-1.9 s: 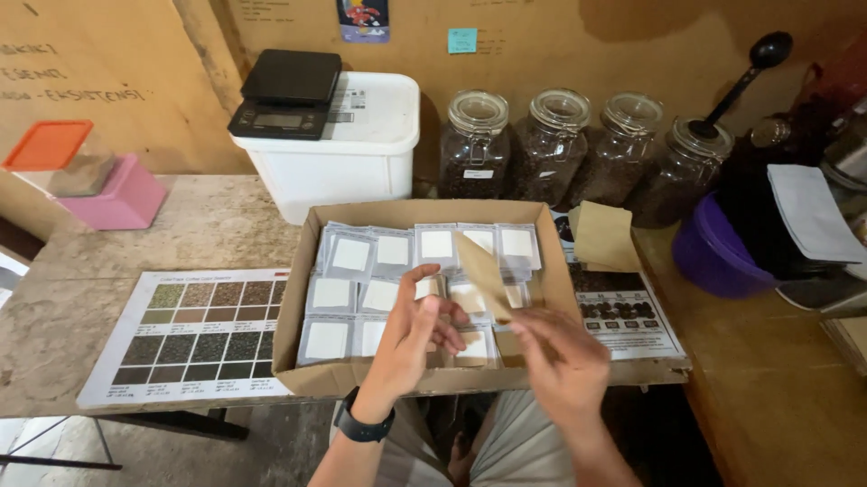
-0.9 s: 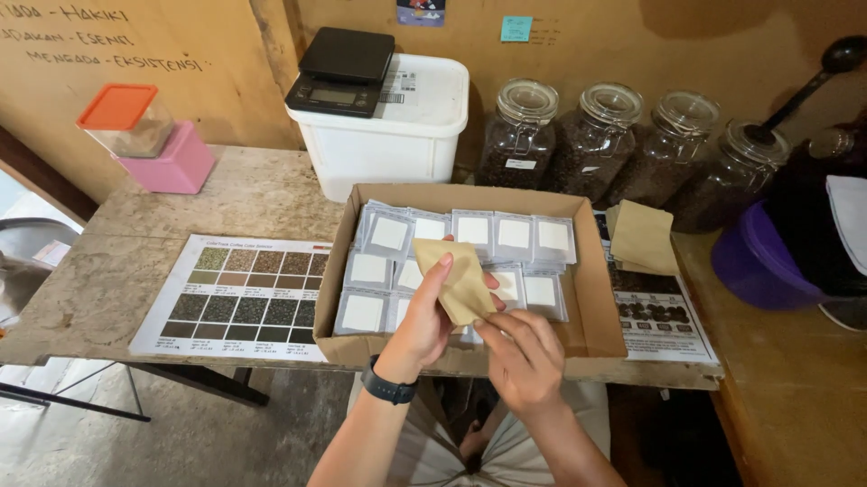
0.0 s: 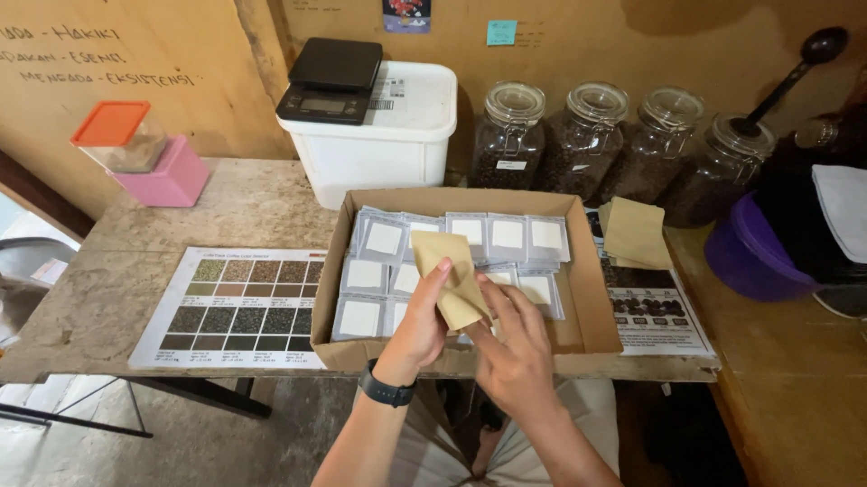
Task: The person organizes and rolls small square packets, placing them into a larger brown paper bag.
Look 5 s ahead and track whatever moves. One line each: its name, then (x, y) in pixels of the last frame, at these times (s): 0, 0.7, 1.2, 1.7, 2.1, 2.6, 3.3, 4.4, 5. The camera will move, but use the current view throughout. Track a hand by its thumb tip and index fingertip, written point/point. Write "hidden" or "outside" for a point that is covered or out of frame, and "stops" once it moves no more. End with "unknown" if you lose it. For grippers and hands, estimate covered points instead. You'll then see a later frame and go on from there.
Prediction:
brown paper pouch: (451, 279) (446, 301) (456, 302) (458, 295) (447, 286) stops
white square packet: (536, 291) (536, 291) (536, 291) (536, 291) (536, 291) (533, 288) (535, 289) (547, 253) (545, 271)
left hand: (449, 261)/(474, 273) (439, 261)/(453, 232) (450, 267)/(456, 249) (457, 265)/(456, 243) (428, 246)/(431, 244) (414, 242)/(427, 235) stops
right hand: (486, 324)/(467, 320) (441, 360)/(452, 319) (452, 338)/(459, 288) (471, 331)/(478, 302) (472, 356)/(482, 322) (548, 315)/(542, 299) (554, 320)/(542, 287) (565, 267)/(564, 254) (579, 275)/(566, 273)

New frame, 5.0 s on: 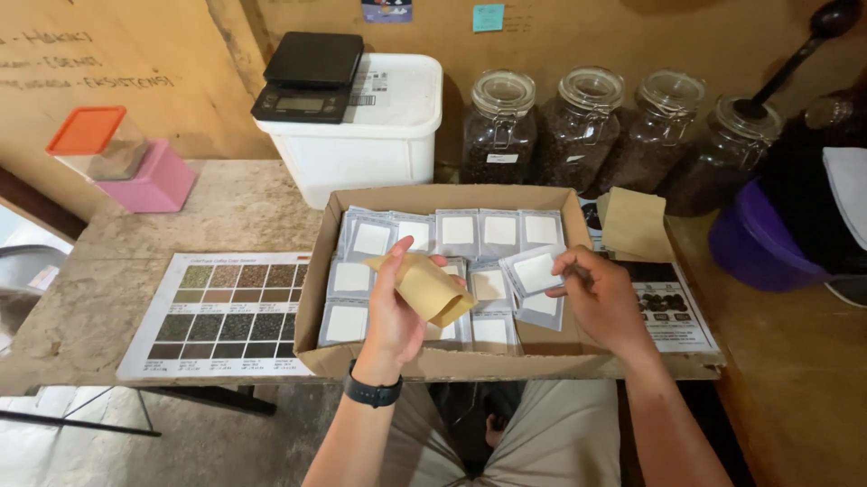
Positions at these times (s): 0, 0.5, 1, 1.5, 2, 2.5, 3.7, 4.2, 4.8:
brown paper pouch: (427, 288) (412, 283) (414, 280) (408, 280) (407, 278) (408, 278) (414, 283) stops
white square packet: (534, 272) (537, 282) (495, 321) (452, 310) (448, 309) (449, 303) (444, 321) (434, 310) hidden
left hand: (395, 248)/(411, 240) (372, 246)/(405, 248) (374, 245)/(396, 249) (376, 246)/(392, 243) (379, 243)/(389, 245) (378, 245)/(390, 240) (381, 245)/(405, 247) (377, 246)/(393, 247) (386, 247)/(402, 242)
right hand: (570, 275)/(555, 274) (544, 284)/(534, 274) (517, 330)/(510, 321) (481, 323)/(471, 315) (476, 322)/(463, 314) (480, 318)/(468, 309) (457, 326)/(448, 315) (454, 310)/(442, 299) (420, 324)/(429, 294)

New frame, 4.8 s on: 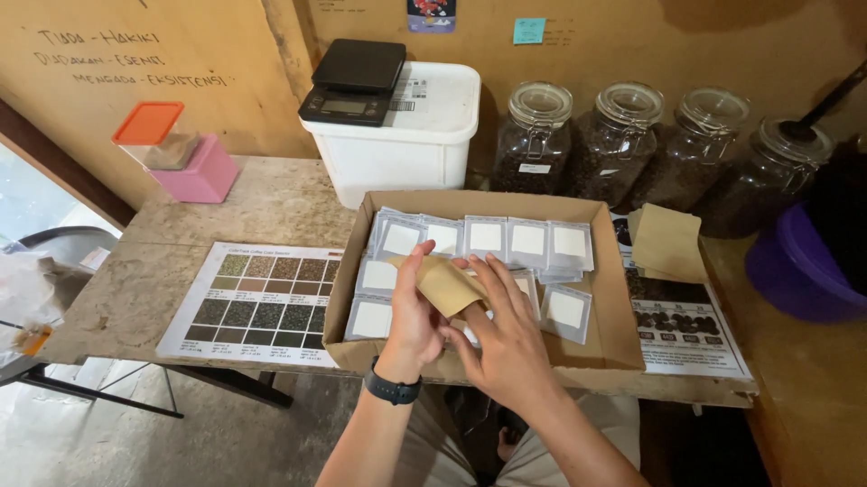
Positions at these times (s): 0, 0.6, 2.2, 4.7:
brown paper pouch: (443, 285) (464, 286) (517, 313) outside
left hand: (419, 248)/(434, 244) (418, 249)/(457, 252) (519, 324)/(509, 321) unknown
right hand: (448, 324)/(458, 296) (494, 311)/(484, 287) (528, 320)/(531, 307) outside

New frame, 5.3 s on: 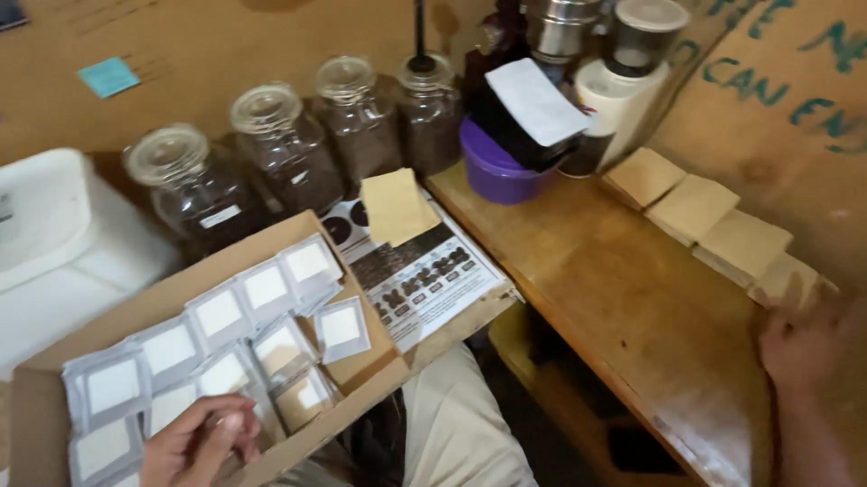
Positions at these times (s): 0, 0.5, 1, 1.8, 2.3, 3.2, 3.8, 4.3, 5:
brown paper pouch: (396, 206) (396, 206) (390, 200) (407, 194) (332, 294) (260, 363) (211, 394) (216, 393) (229, 400)
left hand: (238, 420)/(253, 413) (235, 415)/(249, 406) (238, 419)/(250, 412) (238, 410)/(247, 401) (217, 417)/(231, 397) (206, 407)/(197, 421) (195, 438)/(200, 430) (197, 434)/(211, 430) (199, 434)/(213, 439)
right hand: (789, 288)/(812, 283) (602, 277)/(609, 255) (386, 242)/(382, 217) (420, 210)/(420, 208) (350, 287)/(347, 276) (281, 360)/(279, 352) (225, 449)/(209, 410) (232, 435)/(221, 416) (233, 438)/(233, 429)

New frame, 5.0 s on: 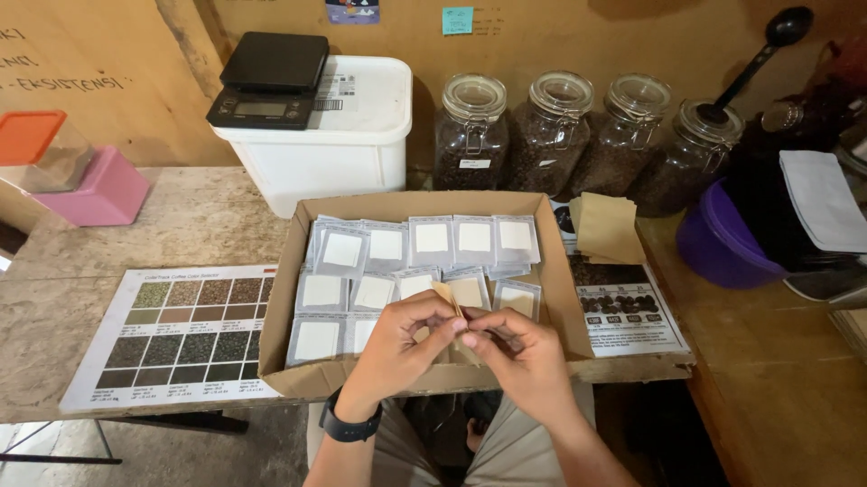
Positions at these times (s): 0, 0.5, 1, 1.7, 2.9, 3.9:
brown paper pouch: (452, 308) (458, 317) (431, 289) (406, 312) stops
left hand: (463, 322)/(466, 332) (463, 327)/(467, 334) (452, 320)/(456, 328) (376, 293)/(395, 251) (386, 303)/(380, 243) (393, 303)/(387, 250)
right hand: (466, 339)/(466, 333) (478, 330)/(475, 322) (468, 342)/(456, 304) (449, 342)/(431, 349) (434, 353)/(430, 345) (404, 369)/(414, 342)

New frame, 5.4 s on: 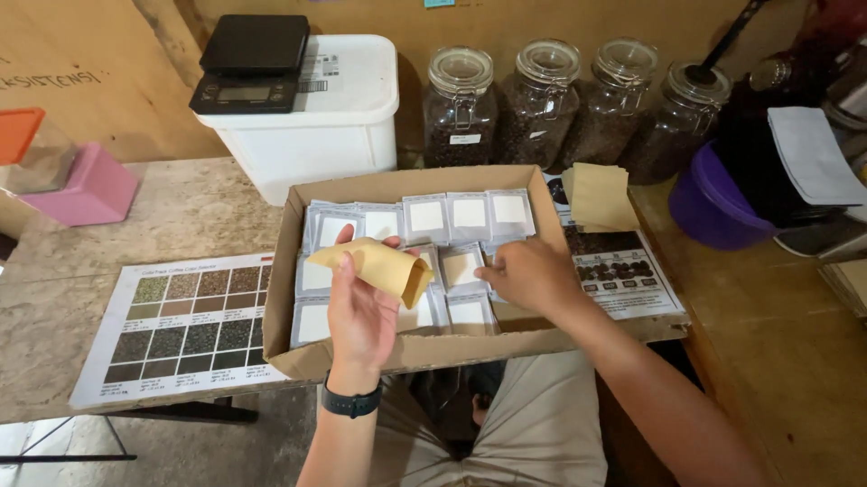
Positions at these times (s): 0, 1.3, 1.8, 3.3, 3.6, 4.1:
white square packet: (501, 277) (475, 252) (430, 272) (413, 290) hidden hidden
left hand: (340, 256)/(351, 230) (334, 250)/(341, 236) (332, 250)/(340, 232) (335, 252)/(354, 229) (336, 252)/(357, 229) (359, 251)/(381, 228)
right hand: (484, 276)/(501, 282) (497, 254)/(501, 232) (448, 287)/(432, 284) (435, 281)/(427, 278) (412, 298)/(417, 277) (417, 299)/(422, 280)

